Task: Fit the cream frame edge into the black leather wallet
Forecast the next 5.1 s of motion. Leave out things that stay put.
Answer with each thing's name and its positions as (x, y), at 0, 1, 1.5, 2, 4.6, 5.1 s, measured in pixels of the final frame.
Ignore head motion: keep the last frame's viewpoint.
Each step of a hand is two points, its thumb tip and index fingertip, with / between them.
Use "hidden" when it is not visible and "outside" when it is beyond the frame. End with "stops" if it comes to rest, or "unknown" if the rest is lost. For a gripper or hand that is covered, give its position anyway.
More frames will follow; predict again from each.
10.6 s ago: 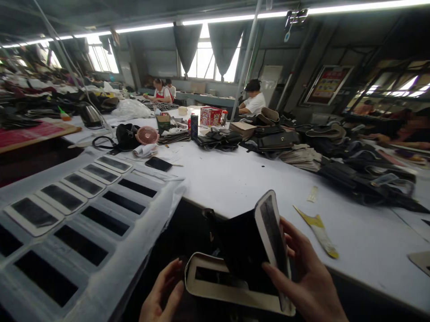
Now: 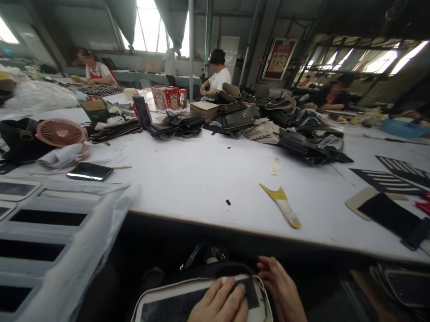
black leather wallet with cream frame: (200, 300) (196, 295) (195, 296) (220, 290) (226, 295) (229, 294)
right hand: (270, 259)/(262, 257) (248, 257)/(243, 265) (234, 263)/(240, 273) unknown

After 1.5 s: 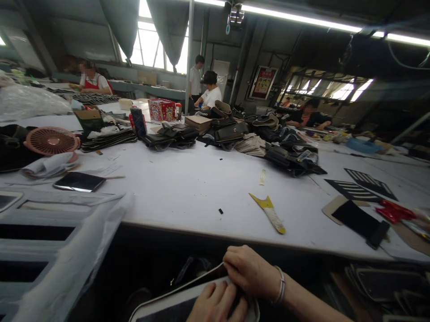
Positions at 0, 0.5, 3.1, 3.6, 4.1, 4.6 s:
black leather wallet with cream frame: (191, 304) (215, 298) (221, 302) (224, 300) stops

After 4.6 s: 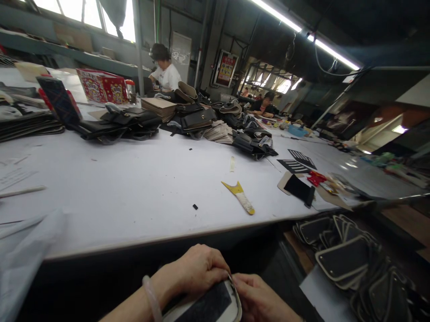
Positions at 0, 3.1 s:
black leather wallet with cream frame: (210, 305) outside
left hand: (225, 276)/(233, 282) outside
right hand: (232, 279)/(234, 298) outside

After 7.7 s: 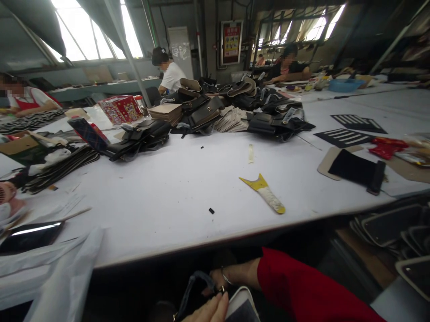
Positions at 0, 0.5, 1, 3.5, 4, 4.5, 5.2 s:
black leather wallet with cream frame: hidden hidden (238, 319) outside outside outside outside

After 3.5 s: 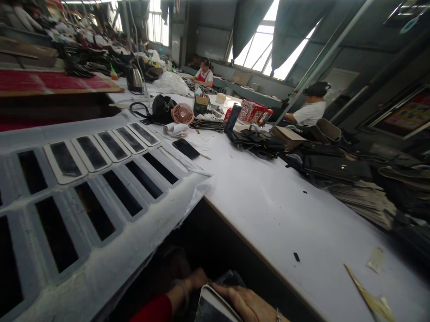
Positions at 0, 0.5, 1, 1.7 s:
black leather wallet with cream frame: (215, 307) (209, 304) (210, 312) outside
right hand: outside/(212, 285) (213, 289)/(199, 280) (217, 296)/(205, 277) outside/(268, 320)

